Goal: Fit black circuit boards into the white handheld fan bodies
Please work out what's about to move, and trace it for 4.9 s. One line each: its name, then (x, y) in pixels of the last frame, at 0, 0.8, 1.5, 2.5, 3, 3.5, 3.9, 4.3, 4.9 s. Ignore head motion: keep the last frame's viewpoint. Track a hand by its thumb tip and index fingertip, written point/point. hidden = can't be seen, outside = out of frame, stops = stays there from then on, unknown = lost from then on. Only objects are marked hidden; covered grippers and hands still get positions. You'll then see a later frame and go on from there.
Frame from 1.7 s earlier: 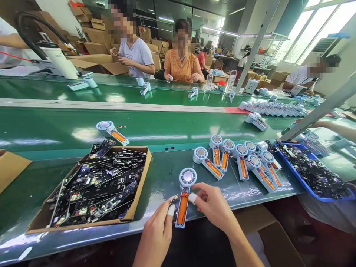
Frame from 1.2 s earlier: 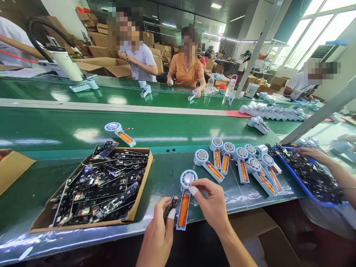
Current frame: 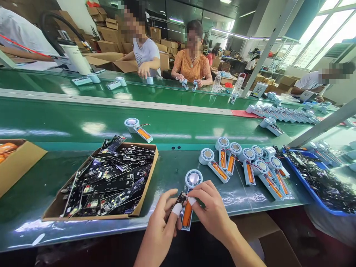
white fan body with orange battery: (190, 197) (189, 198) (192, 198) (192, 199) (192, 201) (194, 201) (195, 206) (186, 198) (191, 208)
black circuit board: (180, 202) (181, 202) (179, 208) (183, 204) (185, 204) (211, 220) (216, 224) (207, 206) (199, 221)
left hand: (178, 202)/(179, 193) (180, 204)/(188, 199) (170, 215)/(191, 206) (176, 212)/(186, 201) (180, 208)/(192, 201) (189, 209)/(188, 196) (200, 203)/(202, 193) (188, 198)/(182, 190) (193, 214)/(191, 196)
right hand: (192, 197)/(185, 198) (190, 195)/(183, 199) (194, 194)/(188, 189) (191, 200)/(182, 203) (188, 199)/(182, 202) (202, 199)/(200, 197) (208, 206)/(207, 202) (204, 203)/(203, 208) (197, 209)/(205, 235)

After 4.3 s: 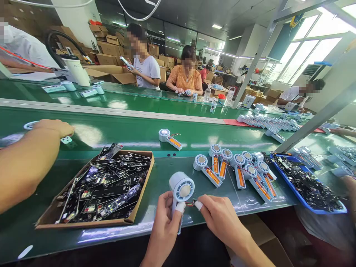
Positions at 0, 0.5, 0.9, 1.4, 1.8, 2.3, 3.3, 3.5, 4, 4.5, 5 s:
white fan body with orange battery: (180, 200) (186, 208) (180, 204) (180, 194) (176, 195) (179, 183) (172, 177) stops
black circuit board: (200, 207) (193, 220) (195, 216) (185, 205) (179, 201) (181, 189) (169, 184) stops
white fan body with orange battery: (207, 170) (207, 170) (207, 170) (207, 170) (207, 170) (207, 170) (205, 187) (206, 196) (205, 197) (209, 198) (209, 201)
black circuit board: hidden hidden hidden hidden hidden hidden (130, 187) (187, 221) (195, 214) (182, 208) (186, 204)
left hand: (182, 201)/(177, 195) (187, 215)/(186, 199) (180, 206)/(180, 200) (178, 203)/(176, 193) (174, 200)/(175, 192) (126, 192)/(132, 181) (146, 190)/(138, 183) (187, 207)/(185, 205) (205, 213)/(197, 210) (190, 208)/(182, 216) (191, 204)/(191, 210)
right hand: (198, 205)/(197, 211) (191, 210)/(199, 236) (192, 217)/(190, 214) (189, 219)/(190, 194) (185, 220)/(181, 194) (186, 202)/(185, 181) (210, 197)/(205, 187) (220, 203)/(214, 194) (218, 207)/(205, 203) (214, 196)/(208, 200) (208, 196)/(200, 198)

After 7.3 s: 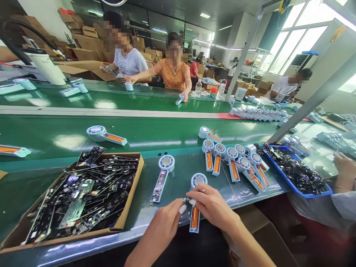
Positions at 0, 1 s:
black circuit board: (185, 202) (182, 211)
right hand: (194, 197)/(185, 198) (200, 197)/(199, 198)

